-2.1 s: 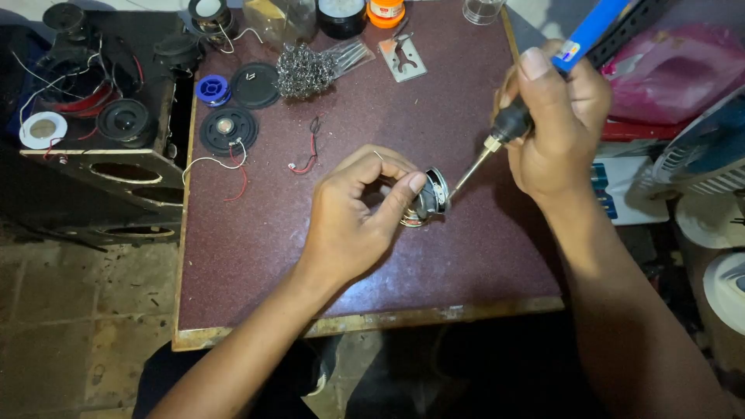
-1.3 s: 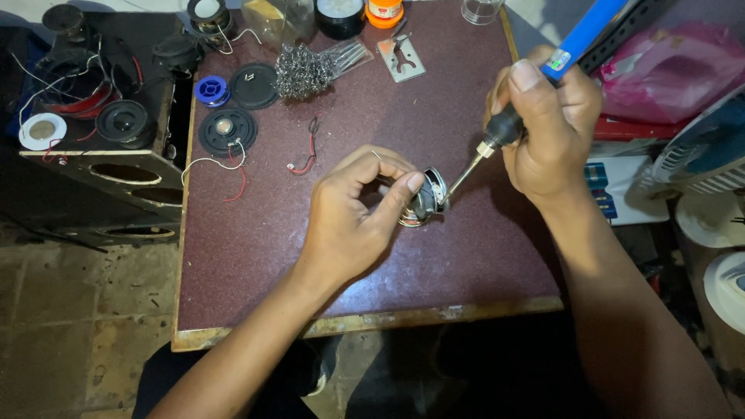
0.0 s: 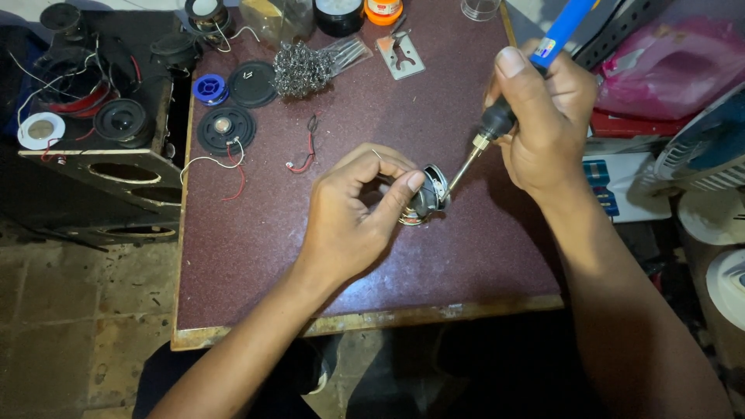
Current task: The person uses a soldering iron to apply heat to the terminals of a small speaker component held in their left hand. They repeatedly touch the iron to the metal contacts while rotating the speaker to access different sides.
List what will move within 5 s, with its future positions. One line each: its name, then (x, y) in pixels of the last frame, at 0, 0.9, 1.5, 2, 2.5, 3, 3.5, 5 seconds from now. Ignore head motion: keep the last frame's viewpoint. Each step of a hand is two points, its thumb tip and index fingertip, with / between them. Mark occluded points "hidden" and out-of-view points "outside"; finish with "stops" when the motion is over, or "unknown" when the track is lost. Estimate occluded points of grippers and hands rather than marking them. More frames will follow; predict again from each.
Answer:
blue-handled soldering iron: (510, 105) (506, 106) (502, 107) (520, 101) (514, 109) (507, 109) (506, 112) (588, 136)
right hand: (505, 52)/(493, 100) (500, 56)/(492, 102) (497, 60)/(490, 105) (520, 52)/(510, 92) (515, 62)/(501, 103) (505, 61)/(492, 104) (502, 63)/(494, 107) (607, 125)/(580, 119)

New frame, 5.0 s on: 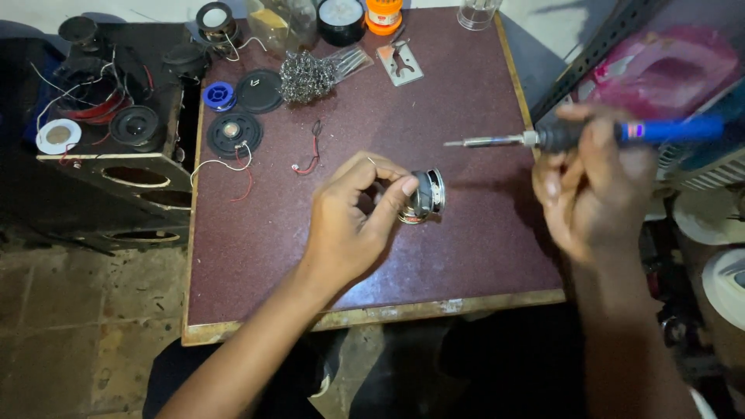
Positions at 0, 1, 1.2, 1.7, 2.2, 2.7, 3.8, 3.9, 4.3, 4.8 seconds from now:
blue-handled soldering iron: (576, 135) (502, 138) (491, 133) (502, 118) (416, 158) (404, 169) (399, 167) stops
short piece of solder wire: (384, 166) (394, 213) (388, 211) (372, 204) hidden hidden hidden hidden hidden hidden
left hand: (412, 180)/(406, 189) (380, 208)/(374, 212) (376, 206)/(369, 212) (362, 191)/(346, 191) (428, 163)/(434, 139) (403, 177)/(407, 150) (396, 174)/(405, 147) (401, 175)/(407, 151) (396, 168)/(406, 145) (396, 169)/(405, 144)
right hand: (593, 125)/(569, 120) (503, 154)/(519, 128) (506, 149)/(510, 125) (530, 150)/(543, 131) (458, 187)/(462, 164) (470, 204)/(489, 179) (462, 198)/(485, 187) (462, 196)/(488, 184) (461, 206)/(479, 176) (460, 200)/(481, 183)

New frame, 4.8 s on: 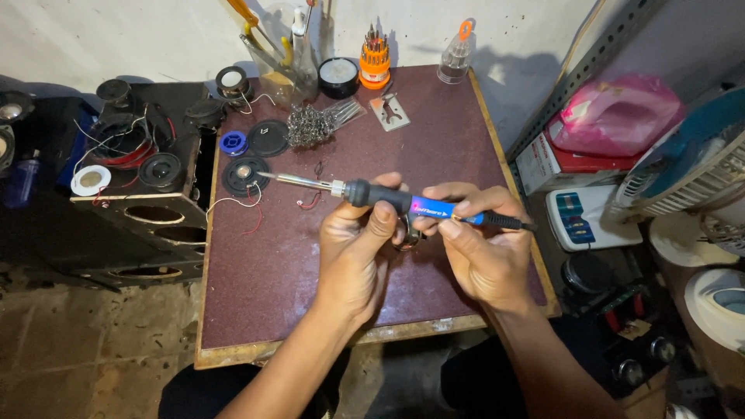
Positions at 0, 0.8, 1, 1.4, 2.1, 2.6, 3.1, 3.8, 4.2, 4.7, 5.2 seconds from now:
blue-handled soldering iron: (389, 198) (387, 197) (388, 197) (389, 197) (389, 197) (391, 197) (406, 199) (559, 147) (554, 145) (557, 152) (548, 161)
left hand: (387, 203)/(395, 181) (384, 202)/(393, 181) (384, 201)/(396, 182) (385, 203)/(395, 182) (386, 203)/(396, 181) (389, 204)/(398, 183) (404, 205)/(407, 177) (354, 231)/(375, 215) (357, 225)/(362, 227) (356, 230)/(362, 231) (369, 251)/(367, 226)
right hand: (443, 227)/(460, 212) (439, 231)/(452, 208) (438, 231)/(452, 206) (440, 230)/(456, 210) (440, 229)/(456, 215) (440, 225)/(459, 212) (441, 226)/(453, 194) (597, 149)/(586, 149) (582, 152)/(580, 136) (596, 149)/(582, 160) (602, 146)/(573, 152)

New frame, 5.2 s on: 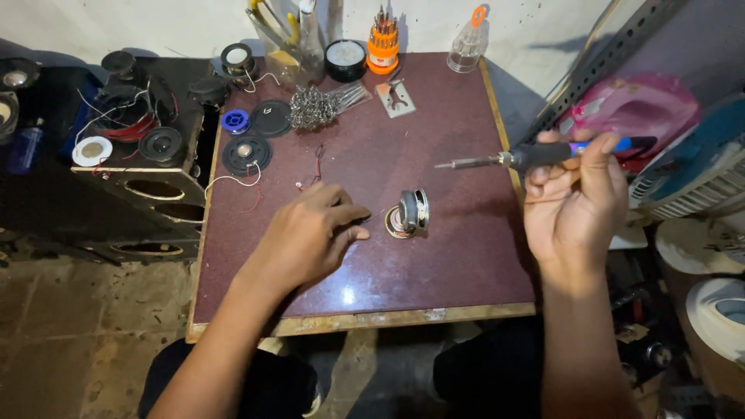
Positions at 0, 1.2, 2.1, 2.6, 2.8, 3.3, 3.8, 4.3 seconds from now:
blue-handled soldering iron: (554, 152) (493, 129) (468, 128) (457, 123) (454, 125) (503, 127) (536, 246) (513, 260)
small silver-rimmed speaker: (413, 209) (409, 198) (404, 200) stops
left hand: (366, 235)/(366, 211) (414, 234)/(413, 180) (412, 234)/(415, 183) (412, 235)/(416, 183) (412, 236)/(416, 184) (413, 237)/(409, 195) (419, 237)/(389, 207) (415, 230)/(395, 197)
right hand: (611, 139)/(581, 144) (527, 90)/(486, 79) (498, 84)/(463, 80) (482, 75)/(445, 77) (478, 78)/(442, 81) (548, 97)/(520, 94) (561, 253)/(550, 246) (523, 268)/(522, 260)

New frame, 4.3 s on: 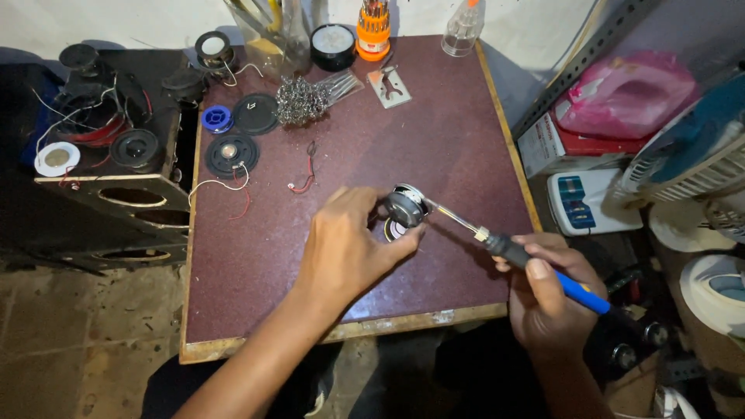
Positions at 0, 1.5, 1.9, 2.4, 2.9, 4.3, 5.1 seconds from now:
blue-handled soldering iron: (521, 258) (512, 256) (511, 256) (511, 256) (510, 255) (538, 250) (536, 249)
right hand: (533, 267)/(531, 258) (519, 266)/(516, 257) (519, 266)/(517, 256) (521, 263)/(518, 256) (517, 264)/(514, 255) (553, 262)/(553, 252) (552, 261)/(550, 247)

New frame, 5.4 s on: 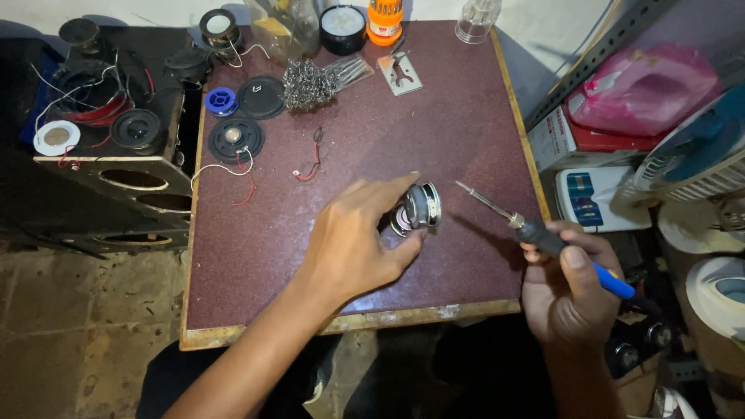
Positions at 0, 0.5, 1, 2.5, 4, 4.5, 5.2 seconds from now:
blue-handled soldering iron: (552, 243) (553, 242) (554, 240) (591, 199) (487, 108) (531, 116) (529, 130)
left hand: (419, 233)/(416, 176) (423, 234)/(417, 174) (372, 213)/(365, 198) (398, 233)/(398, 228) (402, 227)/(402, 220) (399, 226)/(400, 221) (403, 230)/(401, 228)
right hand: (567, 255)/(566, 238) (568, 253)/(566, 237) (572, 251)/(570, 236) (627, 193)/(589, 192) (497, 51)/(477, 96) (563, 66)/(541, 92) (554, 81)/(528, 110)

